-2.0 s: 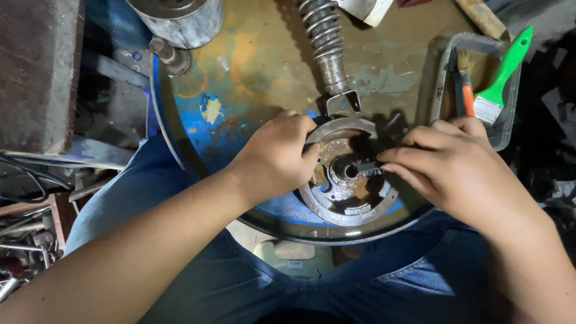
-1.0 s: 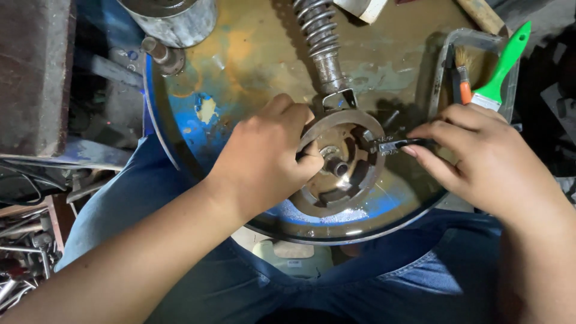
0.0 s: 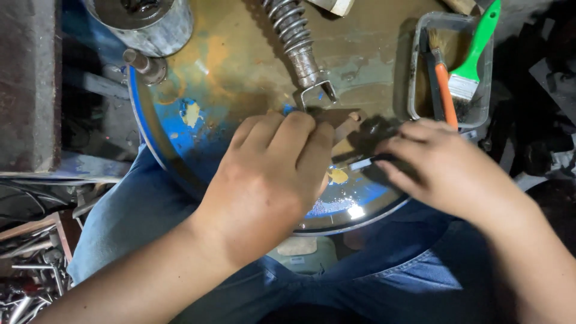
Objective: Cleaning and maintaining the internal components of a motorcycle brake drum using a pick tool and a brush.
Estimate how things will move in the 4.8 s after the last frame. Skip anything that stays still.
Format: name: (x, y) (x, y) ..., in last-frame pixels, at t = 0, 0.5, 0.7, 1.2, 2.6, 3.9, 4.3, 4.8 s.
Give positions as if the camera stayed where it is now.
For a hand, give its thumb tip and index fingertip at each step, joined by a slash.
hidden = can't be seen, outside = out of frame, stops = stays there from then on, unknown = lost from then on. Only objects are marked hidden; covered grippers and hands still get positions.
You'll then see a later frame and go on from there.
round metal brake drum: (335, 131) (338, 129) (340, 127) (336, 125) (302, 121) (308, 127) (309, 110) (304, 105)
small black wire brush: (378, 159) hidden hidden hidden (360, 156) (363, 139) (372, 135) (355, 141)
left hand: (316, 138)/(319, 136) (333, 138)/(317, 162) (346, 138)/(322, 158) (342, 125)/(315, 149) (277, 116)/(276, 86) (291, 92)/(294, 85) (275, 85)/(297, 63) (291, 71)/(296, 51)
right hand: (379, 172)/(378, 155) (334, 183)/(334, 171) (338, 185)/(327, 161) (360, 170)/(351, 159) (355, 169)/(353, 155) (362, 150)/(359, 133) (374, 144)/(367, 130) (349, 153)/(348, 143)

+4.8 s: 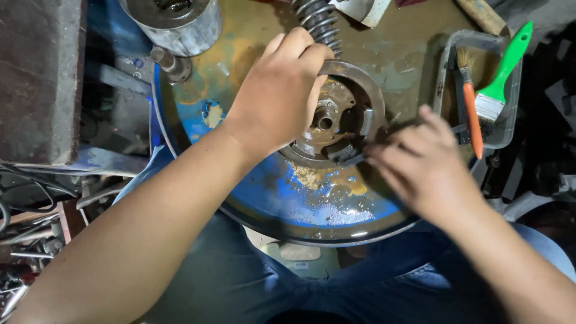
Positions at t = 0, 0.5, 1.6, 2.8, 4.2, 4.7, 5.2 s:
small black wire brush: (378, 153) (358, 158) (379, 149) (383, 131) (373, 144) (377, 141) (370, 156)
left hand: (320, 80)/(327, 60) (320, 80)/(326, 54) (309, 87)/(307, 77) (310, 88)/(305, 83) (303, 75)/(305, 88) (310, 84)/(309, 80) (309, 85)/(307, 80)
right hand: (370, 164)/(371, 155) (369, 168)/(358, 163) (382, 153)/(375, 153) (392, 138)/(381, 134) (384, 151)/(375, 143) (381, 150)/(380, 143) (376, 169)/(369, 155)

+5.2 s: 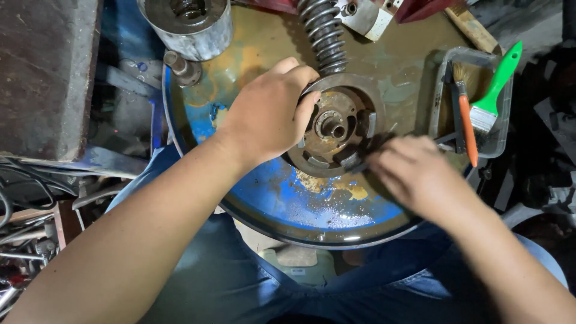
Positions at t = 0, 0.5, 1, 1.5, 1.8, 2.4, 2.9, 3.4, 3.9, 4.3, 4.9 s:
small black wire brush: (371, 163) (356, 172) (355, 173) (364, 174) (371, 167) (386, 139) (381, 147) (383, 140) (387, 128) (378, 144) (384, 118)
right hand: (376, 176)/(370, 162) (361, 188)/(353, 174) (356, 192)/(352, 177) (366, 187)/(360, 178) (374, 172)/(365, 165) (387, 152)/(385, 142) (384, 157)/(381, 150) (385, 148)/(381, 138) (387, 140)/(386, 128) (378, 148)/(377, 149) (387, 126)/(387, 125)

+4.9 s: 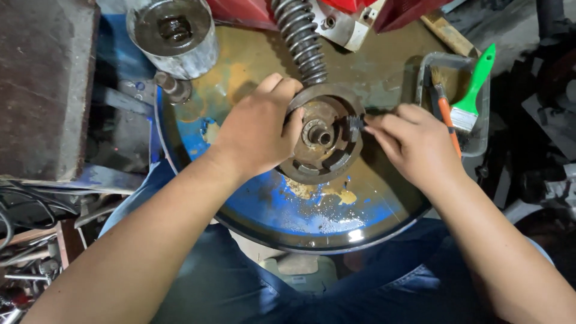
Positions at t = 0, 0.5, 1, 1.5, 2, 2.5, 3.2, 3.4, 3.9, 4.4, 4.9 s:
round metal brake drum: (320, 133) (320, 132) (320, 132) (320, 132) (318, 133) (320, 132) (321, 133) (319, 132) (319, 133) (318, 132) (317, 121)
small black wire brush: (367, 123) (363, 123) (366, 119) (359, 140) (374, 123) (368, 142) (377, 126) (357, 155) (349, 172) (322, 176) (325, 140)
left hand: (299, 112)/(299, 94) (298, 112)/(298, 91) (298, 114)/(298, 90) (288, 106)/(299, 88) (282, 107)/(296, 88) (292, 113)/(299, 87) (293, 112)/(298, 87) (291, 113)/(299, 90) (287, 115)/(297, 89) (282, 109)/(297, 89) (284, 92)/(298, 90)
right hand: (371, 131)/(371, 129) (365, 126)/(362, 122) (368, 125)/(368, 123) (359, 141)/(357, 142) (377, 129)/(375, 123) (369, 155)/(370, 144) (381, 136)/(384, 128) (362, 164)/(363, 158) (347, 181)/(352, 176) (323, 177)/(318, 177) (297, 141)/(300, 145)

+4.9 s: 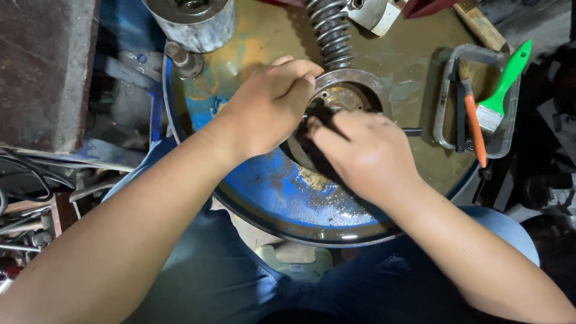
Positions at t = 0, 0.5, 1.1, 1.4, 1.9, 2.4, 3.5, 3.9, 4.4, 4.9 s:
round metal brake drum: (339, 108) (326, 121) (330, 121) (334, 122) (340, 121) (337, 121) (337, 120) (340, 119) stops
small black wire brush: (347, 129) (346, 83) (339, 94) (345, 84) (369, 73) (346, 83) (375, 167) (381, 149) (374, 156) (364, 169)
left hand: (309, 73)/(321, 73) (322, 54)/(306, 102) (322, 48)/(307, 99) (321, 46)/(305, 101) (326, 51)/(297, 97) (321, 46)/(295, 99) (324, 54)/(287, 96) (321, 59)/(298, 99) (333, 94)/(319, 79) (332, 97)/(319, 80)
right hand: (316, 128)/(319, 133) (342, 94)/(357, 103) (336, 101)/(347, 102) (351, 90)/(358, 88) (373, 77)/(378, 78) (352, 95)/(363, 97) (375, 179)/(374, 167) (383, 166)/(379, 153) (374, 172)/(373, 160) (361, 187)/(361, 174)

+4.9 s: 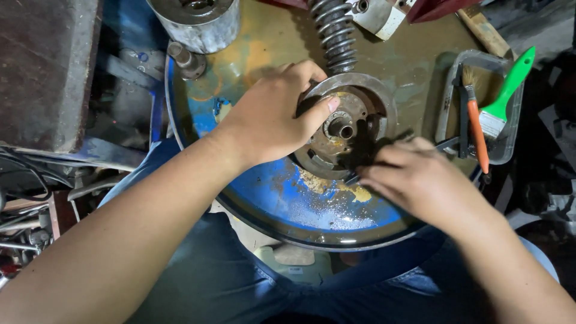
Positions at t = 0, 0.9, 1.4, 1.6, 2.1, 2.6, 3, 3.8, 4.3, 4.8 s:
small black wire brush: (365, 175) (365, 178) (364, 181) (396, 150) (409, 129) (406, 126) (408, 111) (407, 97) (400, 126) (393, 131)
right hand: (362, 192)/(362, 179) (360, 193)/(363, 183) (360, 194)/(361, 182) (397, 167)/(397, 151) (403, 138)/(410, 129) (405, 132)/(408, 124) (404, 121)/(410, 113) (402, 104)/(408, 96) (399, 133)/(402, 122) (396, 136)/(398, 130)

